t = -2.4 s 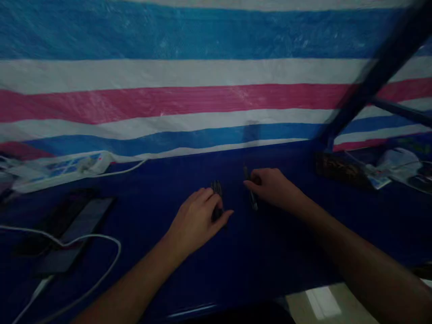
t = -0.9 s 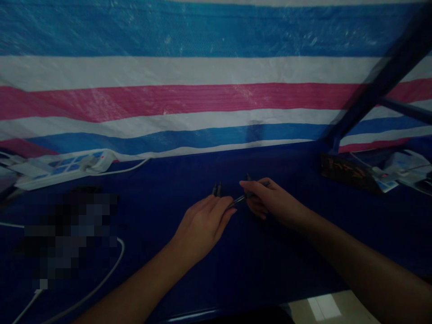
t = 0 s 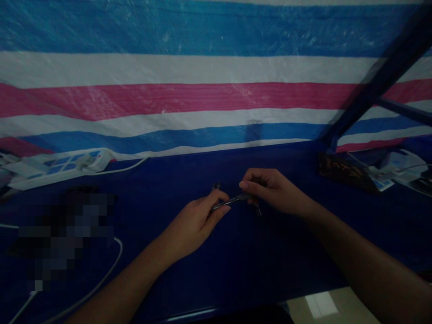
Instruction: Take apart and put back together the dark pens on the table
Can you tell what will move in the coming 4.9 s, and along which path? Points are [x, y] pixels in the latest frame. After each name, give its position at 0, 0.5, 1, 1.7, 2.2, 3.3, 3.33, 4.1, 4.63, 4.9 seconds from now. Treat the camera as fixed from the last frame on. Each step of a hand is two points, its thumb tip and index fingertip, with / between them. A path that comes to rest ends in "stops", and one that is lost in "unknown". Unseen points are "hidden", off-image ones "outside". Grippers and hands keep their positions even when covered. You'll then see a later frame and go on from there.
dark pen: [234, 200] [227, 191] [227, 187] [227, 185] [228, 179] [226, 188] [226, 189] [229, 194] stops
left hand: [226, 206]/[229, 206] [220, 196]/[223, 200] [219, 194]/[222, 196] [217, 191]/[221, 193] [216, 191]/[218, 190] [222, 197]/[223, 194] [222, 197]/[223, 194] [227, 201]/[226, 197] [228, 203]/[231, 214] [230, 205]/[229, 208]
right hand: [237, 186]/[244, 193] [237, 181]/[236, 181] [238, 189]/[237, 172] [243, 182]/[246, 172] [254, 161]/[258, 153] [238, 194]/[239, 180] [238, 190]/[241, 183] [236, 185]/[253, 190] [241, 180]/[233, 183] [239, 176]/[232, 182]

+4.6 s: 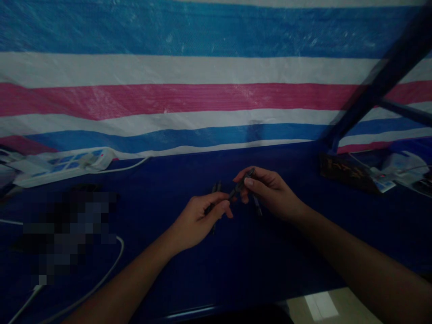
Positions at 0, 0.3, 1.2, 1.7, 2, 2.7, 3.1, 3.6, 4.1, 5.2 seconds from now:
dark pen: [257, 202] [257, 202] [257, 202] [257, 202] [257, 202] [257, 202] [257, 202] [257, 204] [248, 178] hidden
dark pen: [233, 192] [231, 191] [241, 196] [242, 199] [244, 199] [249, 194] [253, 195] [239, 196] [238, 184] hidden
dark pen: [219, 186] [219, 186] [219, 186] [219, 186] [219, 186] [219, 186] [219, 186] [215, 197] [216, 195] [236, 194]
left hand: [229, 202]/[231, 213] [231, 205]/[230, 207] [242, 230]/[250, 221] [244, 236]/[251, 224] [245, 235]/[249, 223] [248, 235]/[255, 218] [226, 214]/[212, 215] [217, 207]/[210, 212] [215, 204]/[209, 211] [232, 205]/[229, 198]
right hand: [241, 180]/[233, 182] [239, 175]/[232, 181] [240, 173]/[235, 181] [239, 175]/[237, 185] [242, 173]/[238, 183] [246, 169]/[246, 178] [244, 172]/[248, 163] [240, 188]/[233, 182] [240, 197]/[245, 201] [238, 172]/[256, 196]

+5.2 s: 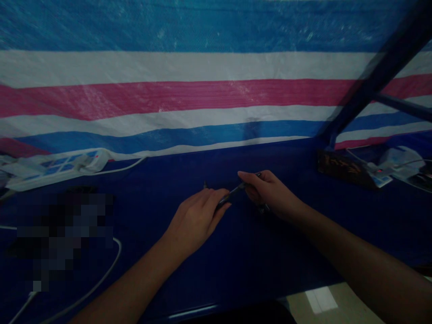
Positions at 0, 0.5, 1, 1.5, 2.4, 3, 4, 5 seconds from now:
dark pen: [233, 193] [238, 193] [226, 188] [224, 186] [222, 181] [224, 180] [223, 187] [226, 189]
left hand: [230, 204]/[227, 196] [224, 195]/[233, 214] [219, 193]/[224, 196] [216, 193]/[222, 198] [216, 192]/[221, 193] [218, 193]/[223, 192] [219, 195]/[224, 192] [220, 196]/[225, 196]
right hand: [235, 170]/[254, 194] [238, 177]/[254, 197] [238, 187]/[237, 172] [238, 183]/[239, 171] [247, 168]/[252, 154] [255, 156]/[262, 147] [242, 183]/[243, 175] [241, 178]/[251, 186]

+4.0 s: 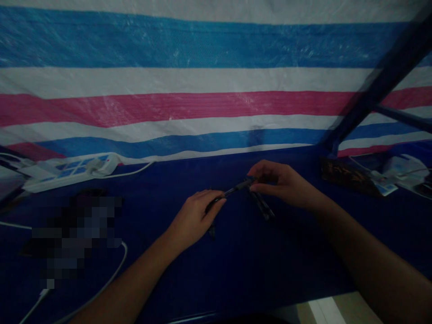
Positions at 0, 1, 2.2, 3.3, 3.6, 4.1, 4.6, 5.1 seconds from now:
dark pen: [231, 191] [233, 193] [243, 204] [239, 201] [239, 200] [237, 198] [255, 189] [242, 186]
dark pen: [212, 229] [212, 229] [212, 229] [212, 229] [212, 229] [212, 229] [212, 229] [213, 205]
left hand: [225, 199]/[230, 196] [226, 200]/[231, 201] [252, 242]/[253, 233] [248, 235]/[252, 222] [249, 235]/[251, 225] [247, 232]/[251, 224] [233, 204]/[224, 198] [217, 201]/[210, 209]
right hand: [248, 188]/[249, 180] [247, 182]/[257, 191] [235, 187]/[239, 194] [231, 203]/[227, 194] [231, 202]/[228, 197] [231, 203]/[231, 201] [247, 189]/[244, 170] [246, 199]/[240, 195]

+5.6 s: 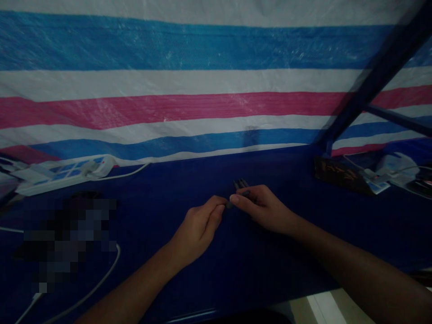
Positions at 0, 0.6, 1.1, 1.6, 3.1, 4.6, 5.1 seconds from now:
dark pen: [229, 204] [231, 200] [234, 207] [235, 213] [226, 194] stops
left hand: [222, 206]/[226, 213] [223, 203]/[227, 204] [234, 214]/[232, 209] [233, 219]/[236, 236] [219, 200]/[220, 201] [218, 198]/[221, 199] [220, 198]/[223, 198]
right hand: [227, 196]/[244, 211] [231, 183]/[249, 204] [230, 188]/[249, 211] [234, 215]/[251, 219] [235, 192]/[235, 175] [239, 181]/[243, 171] [235, 194]/[235, 187]

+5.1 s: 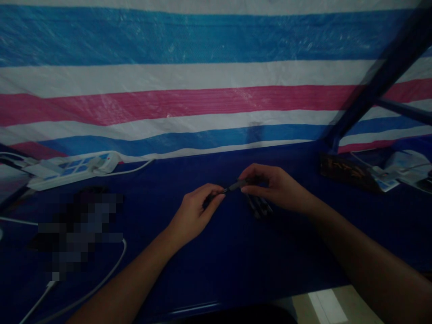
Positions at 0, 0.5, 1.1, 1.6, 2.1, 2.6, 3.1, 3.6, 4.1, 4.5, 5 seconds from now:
dark pen: [265, 202] [265, 202] [265, 202] [265, 202] [265, 202] [265, 202] [265, 202] [256, 194] [244, 192] [235, 190] [236, 190]
dark pen: [227, 190] [229, 191] [228, 191] [230, 193] [241, 207] [242, 213] [233, 199] [225, 197] [225, 194] [220, 200] hidden
left hand: [224, 195]/[226, 194] [224, 195]/[226, 194] [223, 195]/[227, 196] [227, 199]/[226, 192] [250, 248]/[249, 225] [257, 256]/[248, 228] [249, 233]/[241, 212] [242, 225]/[235, 211] [237, 220]/[236, 211] [233, 216]/[227, 211] [234, 212]/[235, 201]
right hand: [239, 191]/[239, 183] [243, 172]/[251, 187] [241, 185]/[246, 188] [241, 178]/[257, 198] [237, 179]/[247, 193] [234, 186]/[243, 197] [251, 172]/[258, 182] [255, 201]/[264, 204] [242, 210]/[244, 208] [244, 201]/[246, 199] [243, 198]/[239, 192]

